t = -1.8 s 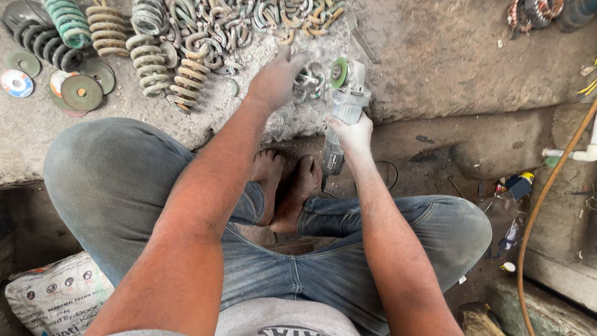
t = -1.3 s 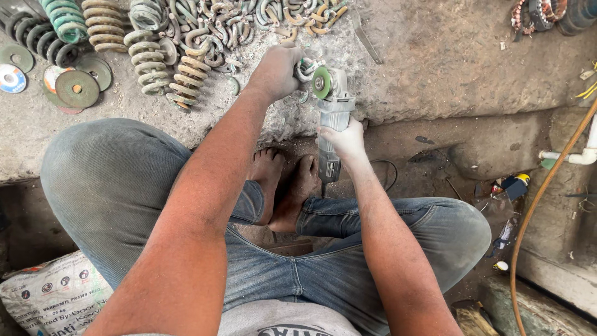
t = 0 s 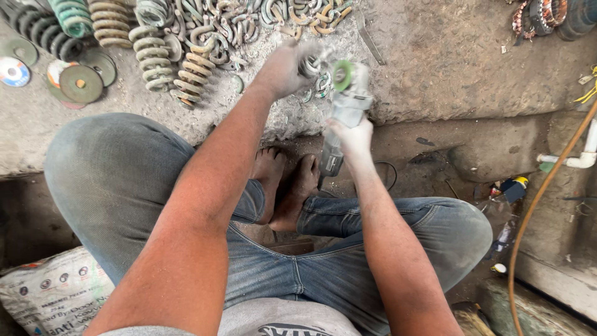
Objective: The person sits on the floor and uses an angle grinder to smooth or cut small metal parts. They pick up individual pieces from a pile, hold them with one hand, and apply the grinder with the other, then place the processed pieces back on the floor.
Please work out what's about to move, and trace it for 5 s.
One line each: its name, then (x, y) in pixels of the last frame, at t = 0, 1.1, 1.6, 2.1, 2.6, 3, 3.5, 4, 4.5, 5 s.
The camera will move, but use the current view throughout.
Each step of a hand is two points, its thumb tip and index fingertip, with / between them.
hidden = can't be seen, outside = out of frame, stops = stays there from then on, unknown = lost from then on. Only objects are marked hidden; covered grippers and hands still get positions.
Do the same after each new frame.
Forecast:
grey angle grinder with green disc: (347, 110) (335, 109) (334, 104) (332, 105) (348, 100) (345, 104) (336, 109) (337, 109) (336, 109) (366, 92)
small greenish metal coil piece: (311, 64) (303, 64) (303, 66) (306, 70) (305, 54) (296, 61) (305, 70) (309, 70) (306, 69) (293, 11)
left hand: (310, 86)/(322, 52) (303, 80)/(302, 58) (302, 82)/(301, 59) (304, 80)/(302, 66) (308, 73)/(300, 53) (298, 76)/(293, 56) (298, 78)/(298, 66) (302, 76)/(301, 66) (302, 77)/(300, 65) (311, 24)/(297, 6)
right hand: (332, 121)/(340, 111) (319, 123)/(327, 113) (317, 119)/(326, 110) (319, 118)/(326, 111) (332, 109)/(338, 101) (329, 112)/(336, 104) (321, 123)/(332, 112) (323, 122)/(333, 113) (321, 122)/(335, 113) (345, 102)/(356, 90)

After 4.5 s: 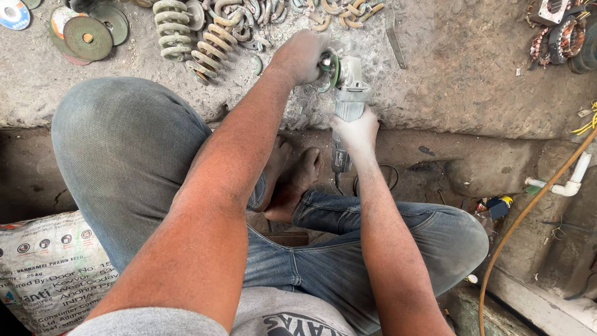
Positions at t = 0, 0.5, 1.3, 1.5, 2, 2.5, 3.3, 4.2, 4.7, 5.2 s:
grey angle grinder with green disc: (349, 106) (382, 94) (420, 111) (417, 104) (414, 101) (402, 102) (359, 109) (348, 111) stops
small greenish metal coil piece: (326, 62) outside hidden hidden hidden hidden hidden hidden hidden hidden
grey metal ring with protruding rod: hidden hidden hidden (334, 66) (326, 55) (324, 47) (325, 61) stops
left hand: (320, 69)/(320, 57) (341, 16)/outside outside (340, 63)/(337, 81) (335, 72)/(320, 72) (329, 59)/(324, 44) (317, 67)/(315, 56) (325, 65)/(324, 55) (327, 70)/(330, 51) (324, 69)/(326, 50)
right hand: (332, 117)/(347, 111) (359, 101)/(372, 91) (405, 104)/(411, 101) (401, 98)/(410, 93) (398, 98)/(410, 91) (382, 98)/(393, 89) (344, 116)/(350, 108) (333, 122)/(336, 115) stops

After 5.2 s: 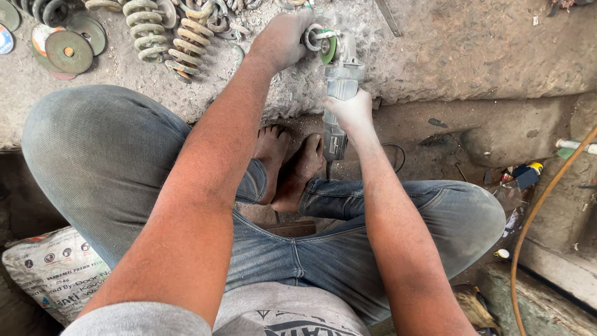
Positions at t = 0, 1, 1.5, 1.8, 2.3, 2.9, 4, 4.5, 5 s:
grey angle grinder with green disc: (341, 89) (352, 86) (345, 85) (345, 86) (344, 86) (351, 85) (346, 89) (345, 88) (358, 82)
left hand: (312, 48)/(311, 26) (311, 56)/(304, 36) (314, 49)/(313, 38) (311, 45)/(320, 35) (315, 48)/(322, 27) (307, 44)/(303, 24) (301, 50)/(308, 32) (300, 49)/(307, 31) (311, 65)/(304, 36)
right hand: (325, 101)/(329, 95) (335, 95)/(341, 87) (330, 98)/(336, 90) (331, 97)/(336, 89) (329, 97)/(335, 89) (335, 94)/(342, 85) (330, 101)/(340, 91) (330, 100)/(343, 91) (342, 91)/(350, 80)

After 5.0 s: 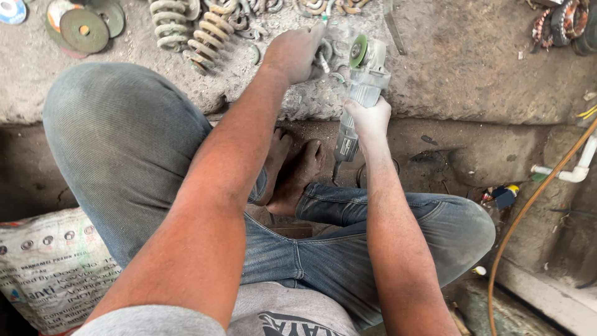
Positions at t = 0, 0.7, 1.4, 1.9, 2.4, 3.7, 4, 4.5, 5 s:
grey angle grinder with green disc: (362, 94) (351, 101) (347, 105) (346, 103) (353, 98) (361, 94) (362, 94) (362, 95) (351, 100)
grey metal ring with protruding rod: (323, 52) (322, 54) (324, 55) (324, 54) (323, 53) (318, 44) (318, 40) (317, 44) (320, 47)
left hand: (319, 74)/(314, 46) (320, 65)/(311, 51) (322, 71)/(321, 50) (318, 70)/(322, 49) (320, 65)/(323, 52) (310, 57)/(317, 31) (318, 54)/(325, 26) (318, 60)/(311, 31) (315, 58)/(317, 39)
right hand: (346, 101)/(354, 92) (336, 108)/(341, 101) (332, 115)/(336, 108) (331, 113)/(334, 107) (338, 108)/(341, 102) (346, 101)/(349, 94) (347, 100)/(350, 93) (346, 102)/(350, 96) (336, 108)/(341, 102)

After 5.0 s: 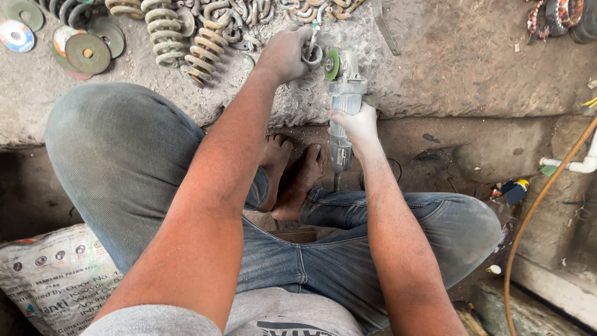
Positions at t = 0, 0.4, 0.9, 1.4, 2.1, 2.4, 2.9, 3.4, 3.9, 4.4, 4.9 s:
grey angle grinder with green disc: (345, 104) (343, 103) (342, 101) (341, 101) (357, 95) (360, 95) (364, 94) (362, 94) (362, 96) (367, 99) (344, 104)
grey metal ring with protruding rod: (312, 54) (313, 56) (315, 57) (315, 60) (309, 50) (311, 47) (312, 28) (317, 30) (321, 31) (324, 44) (311, 58)
left hand: (307, 65)/(308, 46) (303, 59)/(309, 44) (305, 62)/(310, 50) (309, 55)/(313, 49) (314, 38)/(305, 32) (311, 50)/(304, 36) (314, 28)/(309, 14) unknown
right hand: (331, 113)/(336, 106) (329, 114)/(336, 105) (327, 113)/(331, 106) (327, 113)/(332, 106) (342, 100)/(347, 93) (344, 100)/(349, 94) (348, 99)/(352, 93) (347, 99)/(352, 94) (346, 100)/(351, 95) (349, 103)/(355, 97) (329, 113)/(334, 106)

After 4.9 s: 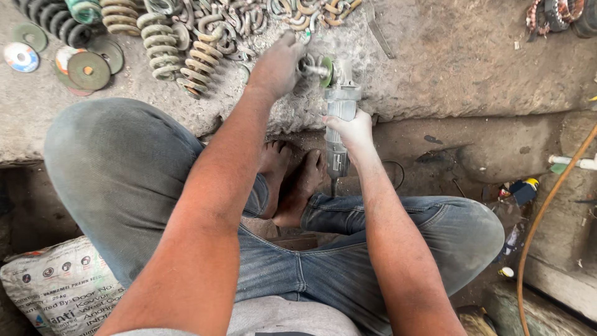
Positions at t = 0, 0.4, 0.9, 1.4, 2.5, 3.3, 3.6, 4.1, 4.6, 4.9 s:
grey angle grinder with green disc: (340, 109) (336, 111) (337, 110) (334, 111) (383, 94) (409, 94) (400, 88) (399, 99) (351, 112) (349, 115)
grey metal ring with protruding rod: (306, 65) (306, 64) (304, 67) (305, 67) (318, 86) (268, 17) (292, 86) (296, 45) (302, 69) (305, 75)
left hand: (295, 73)/(299, 56) (296, 75)/(300, 64) (302, 72)/(304, 60) (303, 67)/(305, 61) (314, 97)/(307, 89) (274, 29)/(268, 24) (283, 89)/(280, 91) (292, 48)/(292, 47) (297, 81)/(302, 63) (305, 97)/(305, 68)
right hand: (325, 119)/(331, 111) (322, 122)/(328, 113) (323, 122)/(327, 112) (319, 122)/(327, 113) (368, 94)/(374, 87) (395, 88)/(397, 86) (386, 85)/(388, 80) (383, 99)/(387, 92) (337, 117)/(341, 111) (335, 121)/(338, 116)

